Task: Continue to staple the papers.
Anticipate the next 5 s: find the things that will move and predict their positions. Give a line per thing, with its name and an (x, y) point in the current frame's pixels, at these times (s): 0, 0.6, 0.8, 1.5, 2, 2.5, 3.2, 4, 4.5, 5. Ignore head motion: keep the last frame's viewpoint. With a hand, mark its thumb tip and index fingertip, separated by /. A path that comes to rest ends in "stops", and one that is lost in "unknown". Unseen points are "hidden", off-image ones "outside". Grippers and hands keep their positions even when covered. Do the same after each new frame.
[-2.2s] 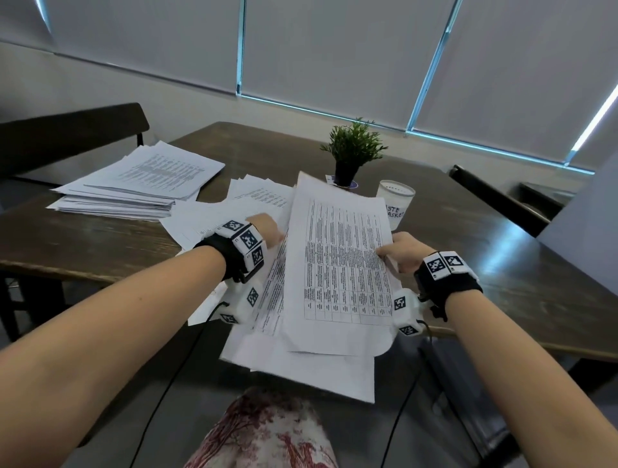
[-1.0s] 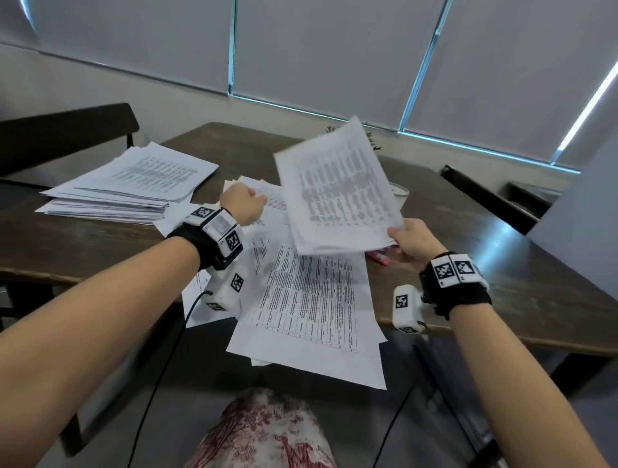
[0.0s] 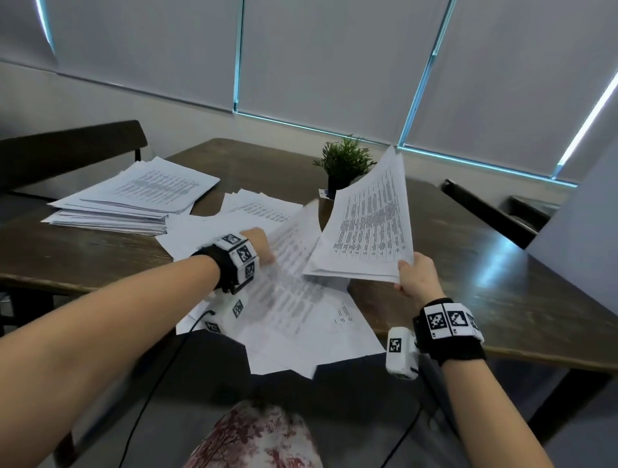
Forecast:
first set of printed sheets: (370, 222) (361, 195) (341, 189) (317, 180) (335, 178) (375, 195) (381, 203) (337, 195) (321, 178) (323, 191)
left hand: (273, 258)/(260, 254) (274, 188)/(268, 195) (278, 168)/(276, 172) (285, 175)/(262, 158) (296, 178)/(292, 173) (264, 273)/(234, 246) (265, 257)/(247, 252) (300, 143)/(287, 153) (282, 145)/(247, 135) (314, 139)/(289, 125)
right hand: (404, 260)/(397, 258) (382, 251)/(375, 246) (385, 248)/(377, 243) (357, 206)/(358, 219) (356, 205)/(359, 200) (394, 211)/(398, 206) (402, 218)/(405, 215) (369, 199)/(369, 200) (343, 192)/(349, 184) (347, 165)/(350, 165)

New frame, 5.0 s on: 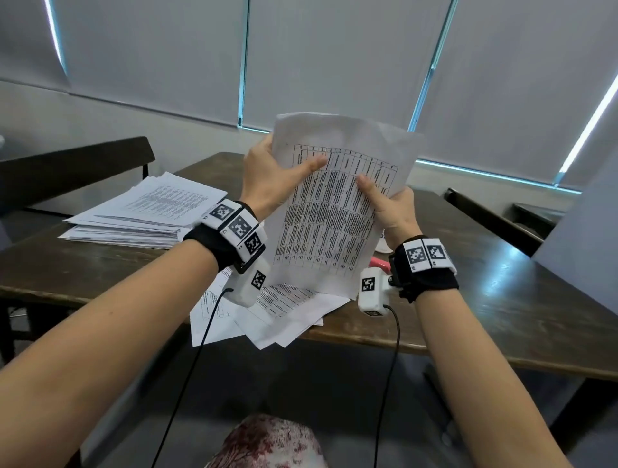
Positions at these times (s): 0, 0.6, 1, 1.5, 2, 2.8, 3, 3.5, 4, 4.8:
first set of printed sheets: (333, 205) (330, 207) (340, 183) (391, 221) (391, 222) (296, 231) (301, 258) (317, 293) (328, 316) (325, 327)
red stapler: (380, 264) (380, 264) (380, 264) hidden hidden (368, 270) (369, 272) (418, 210) (428, 177) (393, 182)
left hand: (325, 156)/(300, 142) (299, 160)/(290, 162) (314, 170)/(304, 171) (360, 217)/(348, 227) (357, 244)/(347, 253) (261, 243)/(256, 238) (265, 264)/(260, 258) (283, 285)/(279, 280) (301, 299)/(290, 297) (300, 304)/(294, 299)
right hand: (357, 179)/(358, 178) (347, 189)/(352, 191) (356, 186)/(367, 180) (406, 221)/(415, 212) (401, 257)/(408, 255) (357, 254)/(368, 251) (359, 265)/(372, 263) (415, 213)/(430, 214) (424, 150)/(416, 164) (386, 156)/(378, 180)

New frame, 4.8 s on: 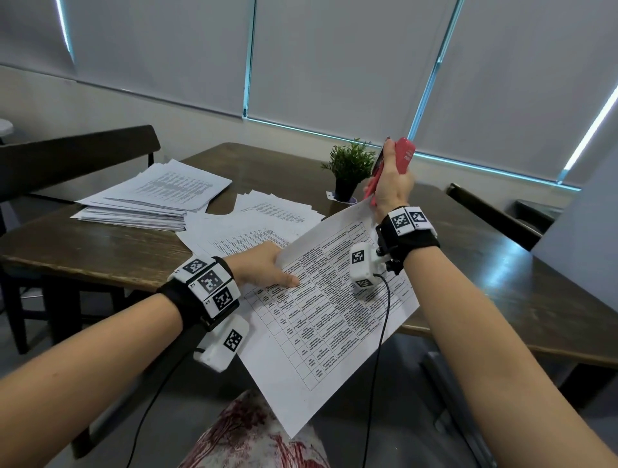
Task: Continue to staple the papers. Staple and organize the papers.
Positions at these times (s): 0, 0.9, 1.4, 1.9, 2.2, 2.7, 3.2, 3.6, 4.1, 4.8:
first set of printed sheets: (323, 304) (263, 204) (271, 190) (294, 173) (271, 173) (168, 173) (143, 186) stops
red stapler: (391, 166) (362, 258) (358, 262) stops
left hand: (301, 282)/(295, 278) (226, 205)/(222, 199) (239, 194)/(233, 191) (254, 162)/(257, 178) (261, 198)/(265, 195) (160, 185)/(156, 184) (159, 215)/(146, 220) (150, 212)/(149, 212) (164, 213)/(154, 212) (209, 232)/(193, 227)
right hand: (386, 143)/(378, 166) (360, 253)/(374, 247) (330, 192)/(324, 226) (323, 195)/(324, 202) (300, 181)/(301, 187) (294, 245)/(300, 248) (287, 249)/(297, 254) (286, 249)/(296, 253) (287, 250)/(297, 255) (301, 274)/(299, 263)

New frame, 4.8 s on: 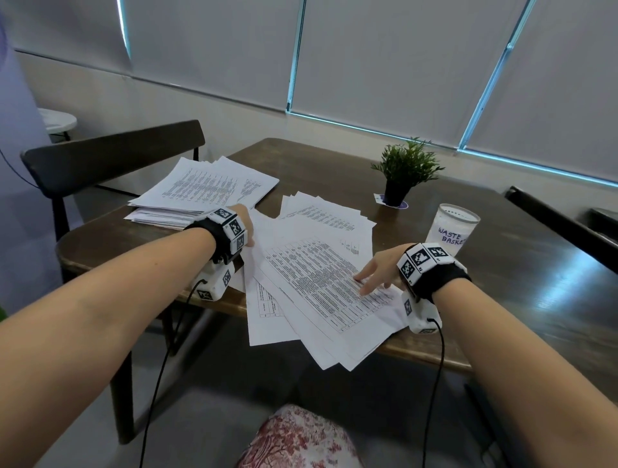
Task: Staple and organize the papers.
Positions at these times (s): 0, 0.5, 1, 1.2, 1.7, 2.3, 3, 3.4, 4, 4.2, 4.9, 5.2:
second set of printed sheets: (317, 283) (339, 275) (357, 289) (378, 315) (463, 443) (409, 439) (402, 461) (391, 449) (386, 452) (389, 444) (372, 428) (375, 445)
red stapler: (422, 284) (422, 284) (426, 287) (431, 271) (406, 277) (407, 318) (423, 334) (424, 356) (420, 345) (418, 340) (410, 319) (414, 323)
left hand: (259, 240)/(242, 234) (271, 195)/(272, 199) (296, 202)/(298, 196) (305, 221)/(301, 213) (331, 286)/(330, 276) (380, 328)/(355, 318) (380, 329)/(365, 320) (379, 327)/(367, 316) (381, 329)/(356, 320) (381, 331)/(360, 322) (380, 329)/(354, 309) (379, 330)/(350, 311)
right hand: (358, 296)/(353, 280) (376, 276)/(374, 277) (415, 281)/(426, 269) (424, 257)/(437, 259) (390, 261)/(395, 262) (389, 303)/(396, 294) (404, 322)/(404, 305) (401, 317)/(414, 317) (399, 320)/(413, 309) (394, 317)/(405, 300) (398, 305)/(412, 314) (394, 310)/(403, 301)

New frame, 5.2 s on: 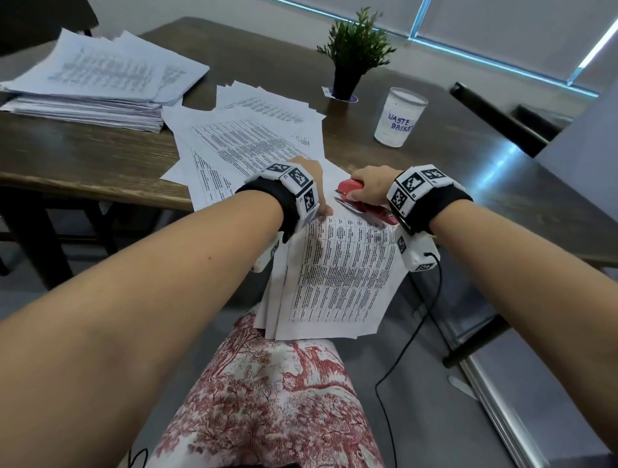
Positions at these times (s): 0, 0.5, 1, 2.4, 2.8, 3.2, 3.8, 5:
second set of printed sheets: (333, 268) (335, 269) (334, 268) (342, 267) (341, 266) (339, 270) (356, 216) (344, 202)
red stapler: (365, 202) (362, 205) (360, 204) (370, 183) hidden hidden hidden hidden
left hand: (333, 212)/(304, 196) (333, 211)/(304, 202) (345, 207)/(310, 199) (324, 210)/(317, 193) (329, 211)/(304, 191) (322, 202)/(302, 191) (332, 104)/(312, 118) (309, 89)/(298, 90)
right hand: (346, 192)/(354, 184) (345, 192)/(358, 186) (342, 183)/(354, 182) (354, 166)/(361, 165) (336, 194)/(332, 195) (330, 186)/(329, 191) (344, 104)/(340, 114) (334, 98)/(329, 104)

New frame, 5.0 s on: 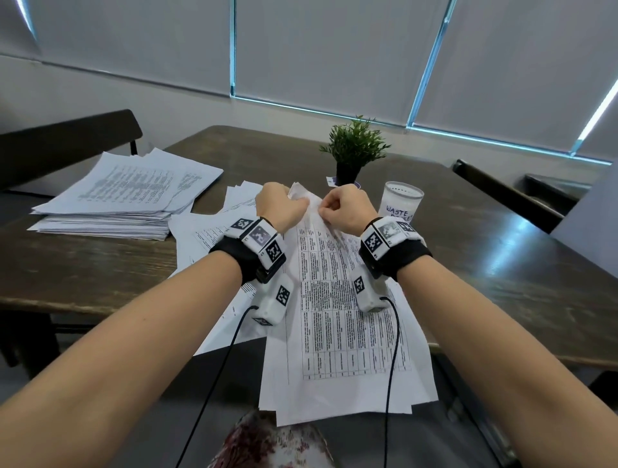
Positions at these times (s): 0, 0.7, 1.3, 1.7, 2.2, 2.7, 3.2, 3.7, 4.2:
second set of printed sheets: (340, 307) (333, 299) (324, 293) (314, 294) (304, 291) (291, 267) (293, 226) (310, 155) (306, 174)
left hand: (300, 200)/(287, 205) (294, 191)/(291, 208) (272, 184)/(266, 202) (265, 195)/(250, 208) (256, 201)/(249, 208) (245, 170)/(235, 174) (249, 114)/(242, 122) (291, 142)/(221, 139) (298, 128)/(273, 128)
right hand: (324, 206)/(321, 210) (310, 191)/(311, 197) (311, 194)/(304, 200) (401, 173)/(395, 171) (413, 185)/(408, 184) (356, 189)/(365, 202) (324, 213)/(325, 202) (347, 166)/(353, 156) (341, 156)/(350, 147)

